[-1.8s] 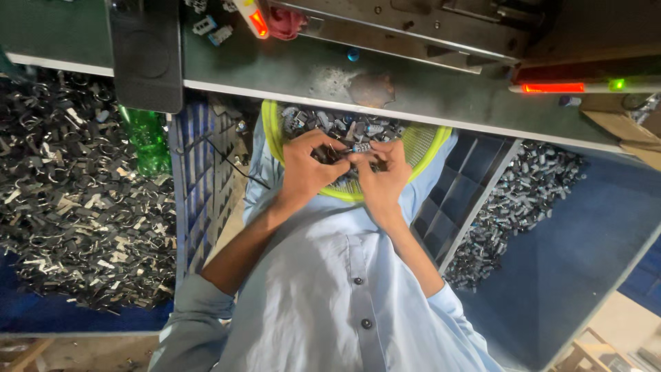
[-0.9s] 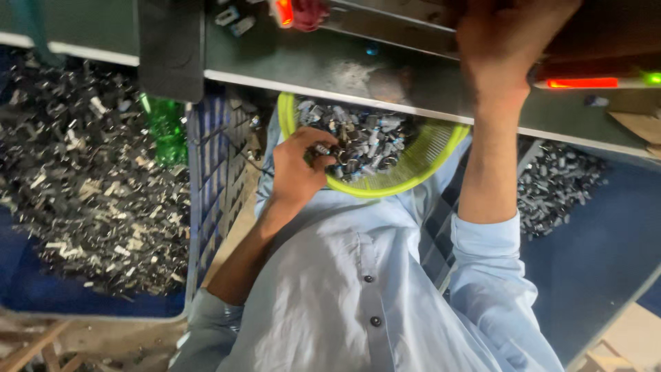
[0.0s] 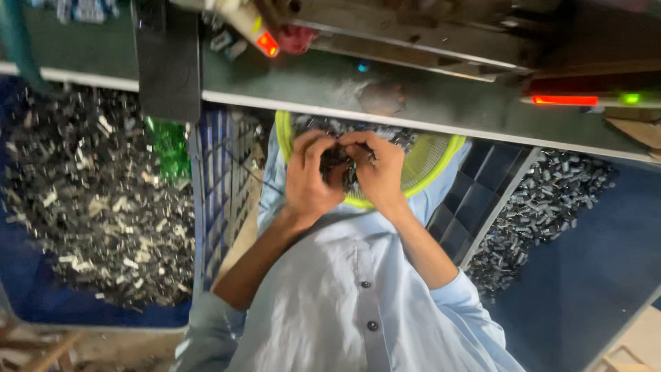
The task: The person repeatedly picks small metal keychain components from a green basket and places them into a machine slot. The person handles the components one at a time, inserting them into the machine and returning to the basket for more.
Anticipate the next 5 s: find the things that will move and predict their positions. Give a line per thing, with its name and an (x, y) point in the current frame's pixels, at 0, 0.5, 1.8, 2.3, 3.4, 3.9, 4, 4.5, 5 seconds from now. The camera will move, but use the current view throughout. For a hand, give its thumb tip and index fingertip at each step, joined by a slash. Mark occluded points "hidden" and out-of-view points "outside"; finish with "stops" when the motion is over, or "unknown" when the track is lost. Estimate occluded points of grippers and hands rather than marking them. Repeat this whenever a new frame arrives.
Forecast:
bunch of dark metal clips: (333, 161) (326, 161) hidden (339, 151) (338, 137) (331, 164) (326, 173) (322, 167) (326, 166)
left hand: (339, 159)/(334, 139) (332, 160)/(335, 149) (349, 144)/(354, 122) (353, 154)/(361, 140) (354, 145)/(358, 132) (345, 150)/(357, 148) (338, 154)/(349, 152) (325, 151)/(332, 145) (329, 155)/(336, 146)
right hand: (353, 148)/(347, 139) (352, 156)/(353, 146) (371, 139)/(385, 121) (370, 145)/(373, 137) (438, 67)/(448, 46) (425, 23)/outside (422, 57)/(415, 35) (352, 167)/(351, 148) (350, 170)/(358, 155)

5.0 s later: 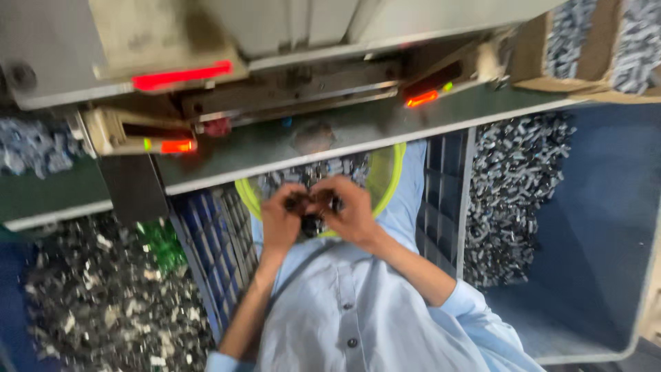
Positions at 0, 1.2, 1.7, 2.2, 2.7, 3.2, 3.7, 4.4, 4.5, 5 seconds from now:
bunch of dark metal clips: (301, 209) (299, 211) (297, 209) (295, 231) (323, 213) (312, 211) (284, 199) (279, 211) (276, 212) (292, 212)
small grey-blue component: hidden hidden hidden hidden hidden (332, 190) (346, 133) hidden hidden hidden
left hand: (300, 198)/(302, 189) (309, 206)/(302, 195) (292, 208)/(297, 201) (293, 220)/(294, 213) (324, 218)/(326, 205) (319, 209)/(319, 196) (301, 197)/(291, 185) (294, 209)/(287, 198) (293, 210)/(286, 199) (306, 205)/(298, 198)
right hand: (320, 205)/(320, 190) (341, 184)/(349, 178) (347, 105)/(349, 103) unknown

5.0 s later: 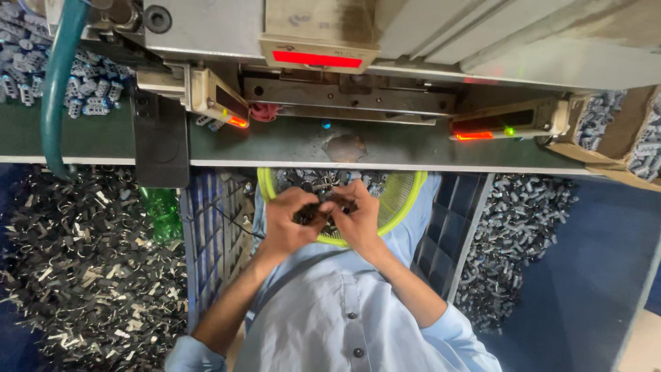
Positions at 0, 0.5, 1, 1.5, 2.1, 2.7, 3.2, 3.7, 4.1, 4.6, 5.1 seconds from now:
bunch of dark metal clips: (307, 214) (303, 209) (307, 217) (307, 213) (305, 211) (286, 206) (281, 219) (305, 213) (311, 218) (308, 211) (305, 204)
small grey-blue component: (329, 198) (358, 190) hidden hidden hidden hidden hidden hidden hidden hidden hidden
small grey-blue component: hidden hidden hidden hidden hidden hidden hidden hidden (326, 205) (379, 152) hidden
left hand: (321, 210)/(316, 201) (295, 224)/(298, 201) (307, 208)/(306, 205) (314, 215)/(311, 202) (312, 208)/(313, 199) (280, 208)/(288, 188) (286, 216)/(287, 204) (311, 219)/(309, 207) (313, 213)/(310, 205) (296, 238)/(326, 220) (318, 207)/(319, 195)
right hand: (327, 200)/(336, 193) (362, 191)/(372, 189) (384, 64)/(379, 60) (341, 197)/(338, 191) (331, 200)/(333, 191) (385, 113)/(397, 111) (367, 170)/(354, 170) (329, 206)/(320, 195) (326, 205)/(338, 194) (385, 149)/(399, 150) (382, 69)/(380, 69)

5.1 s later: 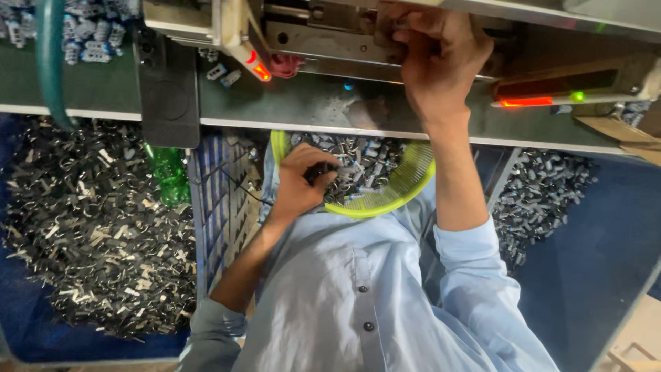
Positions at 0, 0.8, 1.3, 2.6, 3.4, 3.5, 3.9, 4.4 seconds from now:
bunch of dark metal clips: (319, 172) (323, 170) (295, 173) (325, 179) (300, 164) (297, 161) (298, 166) (299, 167)
small grey-blue component: hidden (346, 163) (391, 155) hidden hidden hidden hidden hidden
small grey-blue component: hidden hidden hidden hidden (369, 135) (389, 87) hidden hidden
left hand: (333, 176)/(335, 162) (332, 173)/(333, 154) (308, 174)/(311, 160) (335, 181)/(333, 170) (316, 159)/(315, 155) (315, 157)/(312, 152) stops
right hand: (420, 20)/(418, 19) (355, 167)/(358, 157) (383, 164)/(402, 152) (358, 176)/(357, 161) (384, 135)/(380, 131) (396, 95)/(393, 87) (373, 54)/(370, 35) (333, 184)/(342, 162)

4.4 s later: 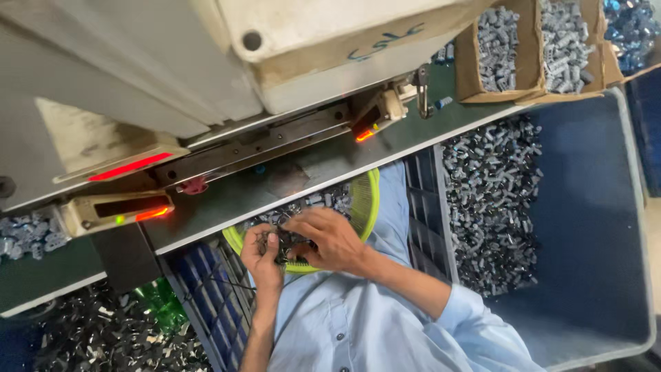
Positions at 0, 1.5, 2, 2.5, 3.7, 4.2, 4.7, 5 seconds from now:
bunch of dark metal clips: (266, 245) (262, 279) (262, 281) hidden (298, 236) (292, 242) stops
left hand: (273, 230)/(271, 227) (242, 276)/(245, 271) (270, 271)/(261, 266) (292, 236)/(290, 231) (303, 236)/(298, 232) (305, 239)/(295, 232) (301, 236)/(292, 233) (294, 236)/(290, 232)
right hand: (293, 249)/(289, 228) (328, 110)/(324, 108) unknown

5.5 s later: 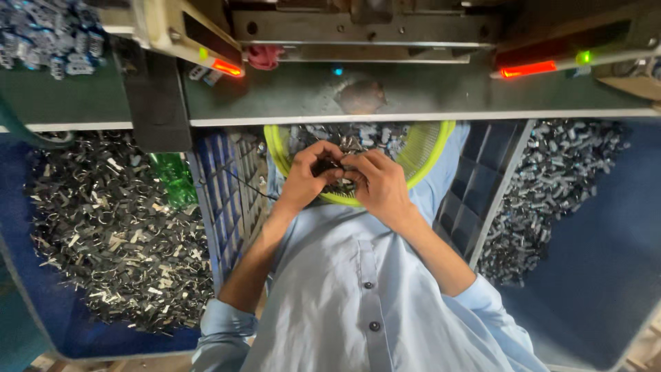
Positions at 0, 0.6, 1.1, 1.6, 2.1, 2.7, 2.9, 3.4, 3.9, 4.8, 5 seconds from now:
bunch of dark metal clips: (326, 165) (321, 173) (316, 179) (313, 184) (316, 187) (334, 173) (335, 175) (333, 189) (338, 172) (333, 175) (331, 176)
left hand: (340, 172)/(338, 157) (332, 170)/(330, 160) (315, 162)/(315, 177) (323, 164)/(317, 174) (325, 169)/(319, 173) (344, 168)/(349, 156) (343, 165)/(350, 156) (343, 195)/(344, 190) (343, 180)/(347, 160) (339, 176)/(350, 152) (342, 175)/(345, 158)
right hand: (353, 174)/(346, 162) (363, 165)/(358, 161) outside/(396, 3) (426, 27)/(421, 24) (350, 186)/(352, 180) (359, 170)/(354, 160) (369, 164)/(371, 159) unknown

